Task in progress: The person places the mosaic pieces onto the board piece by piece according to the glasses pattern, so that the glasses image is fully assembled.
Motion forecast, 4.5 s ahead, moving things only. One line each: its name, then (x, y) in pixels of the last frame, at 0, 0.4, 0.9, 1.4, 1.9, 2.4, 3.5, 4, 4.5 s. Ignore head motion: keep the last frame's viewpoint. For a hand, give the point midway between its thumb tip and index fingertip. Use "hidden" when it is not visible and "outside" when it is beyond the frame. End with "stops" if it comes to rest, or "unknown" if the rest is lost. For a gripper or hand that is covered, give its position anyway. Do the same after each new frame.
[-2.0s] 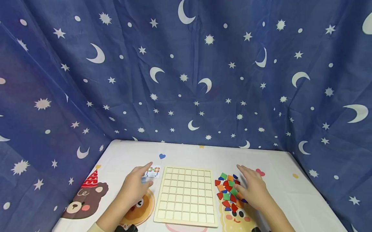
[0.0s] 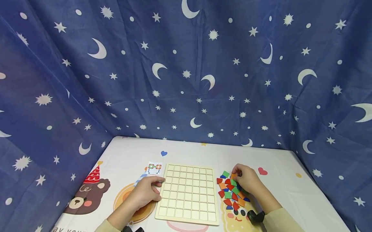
orange square tile: (234, 177) (230, 174) (212, 174) (204, 176) stops
right hand: (233, 176) (229, 173) (212, 173) (203, 174) (201, 176) (205, 174) (218, 180) (218, 180) (217, 176)

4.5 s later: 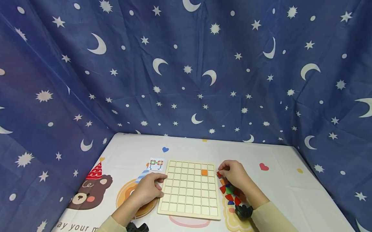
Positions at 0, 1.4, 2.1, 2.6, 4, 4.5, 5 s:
red quarter-circle tile: (219, 175) (211, 172) stops
orange square tile: (223, 182) hidden hidden hidden (223, 182) (223, 181) (214, 178)
right hand: (219, 172) (210, 170) (208, 173) (210, 173) (223, 182) (223, 179) (215, 176)

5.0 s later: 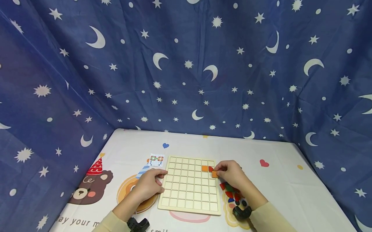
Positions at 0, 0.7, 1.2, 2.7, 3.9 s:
red quarter-circle tile: (223, 186) (223, 186) (223, 186) (223, 186) (212, 182)
right hand: (215, 172) (212, 176) (212, 177) (223, 186) (214, 180)

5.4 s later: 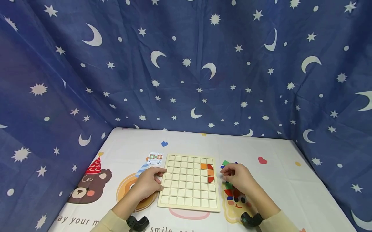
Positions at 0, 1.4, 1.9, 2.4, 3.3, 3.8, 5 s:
orange square tile: hidden (241, 191) (241, 189) (221, 179) (204, 178) stops
right hand: (222, 176) (240, 191) (238, 190) (220, 181) (203, 180) (203, 180) (239, 171)

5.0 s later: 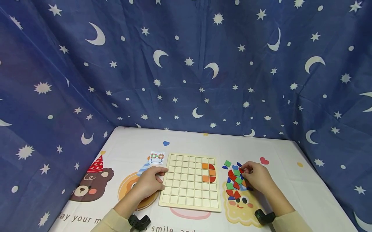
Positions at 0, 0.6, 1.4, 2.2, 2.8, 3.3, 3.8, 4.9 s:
red quarter-circle tile: (242, 170) (241, 170) (232, 171) (206, 176) (199, 178) stops
right hand: (241, 172) (241, 171) (232, 170) (207, 174) (200, 176) (198, 179) (199, 179) (234, 182)

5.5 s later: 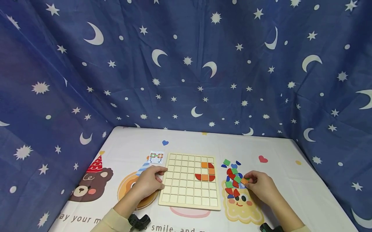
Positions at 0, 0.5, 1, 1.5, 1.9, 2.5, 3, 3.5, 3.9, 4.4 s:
orange square tile: (245, 182) (246, 181) (243, 182) (241, 181) (234, 176) (216, 171) (203, 169) (198, 170) stops
right hand: (244, 182) (242, 182) (241, 184) (239, 181) (232, 178) (216, 172) (201, 170) (197, 171) stops

